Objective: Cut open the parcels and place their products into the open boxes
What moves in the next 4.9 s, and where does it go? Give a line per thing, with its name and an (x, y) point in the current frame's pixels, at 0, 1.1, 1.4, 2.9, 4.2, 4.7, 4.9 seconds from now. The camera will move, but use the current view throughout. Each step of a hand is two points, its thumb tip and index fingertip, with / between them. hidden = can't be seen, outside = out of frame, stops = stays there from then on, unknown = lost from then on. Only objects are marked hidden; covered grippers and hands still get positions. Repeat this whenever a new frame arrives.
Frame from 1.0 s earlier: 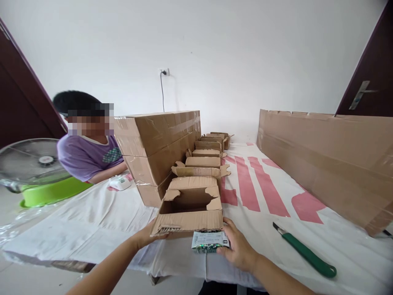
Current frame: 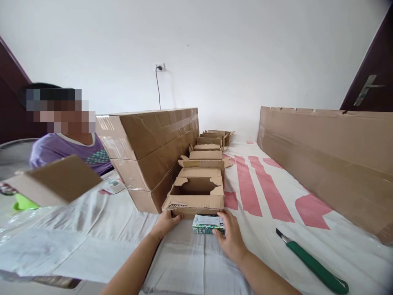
small green and white carton: (209, 225) (189, 232) (186, 235) (176, 243) stops
left hand: (181, 213)/(178, 213) (176, 210)/(171, 216) (176, 213)/(172, 214) (64, 255)/(15, 271) unknown
right hand: (216, 229)/(218, 214) (210, 249)/(203, 225) (207, 253)/(200, 226) (211, 245)/(207, 241) (212, 245)/(208, 241) unknown

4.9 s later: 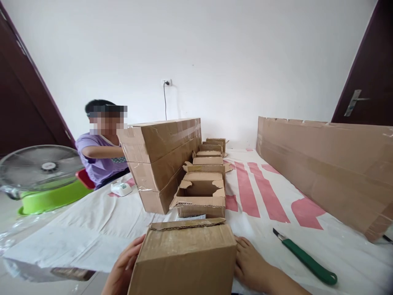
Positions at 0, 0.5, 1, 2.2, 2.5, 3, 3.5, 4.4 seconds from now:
green utility knife: (306, 257) (306, 257) (303, 255) (238, 231) (228, 234) (263, 239) (315, 250) (293, 234)

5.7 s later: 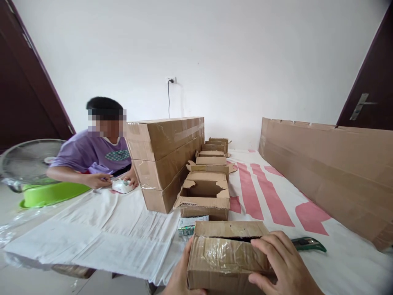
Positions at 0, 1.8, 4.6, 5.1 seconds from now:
right hand: (258, 263)/(252, 244) outside/(204, 287) (245, 267)/(239, 251) (245, 242)/(241, 247)

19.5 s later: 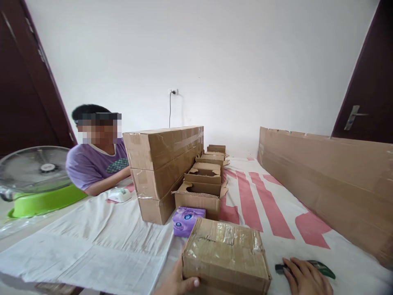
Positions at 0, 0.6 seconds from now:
green utility knife: (307, 268) (266, 233)
left hand: (193, 280)/(199, 242) (198, 290)/(200, 239)
right hand: (288, 268)/(283, 260) (244, 223)/(243, 228)

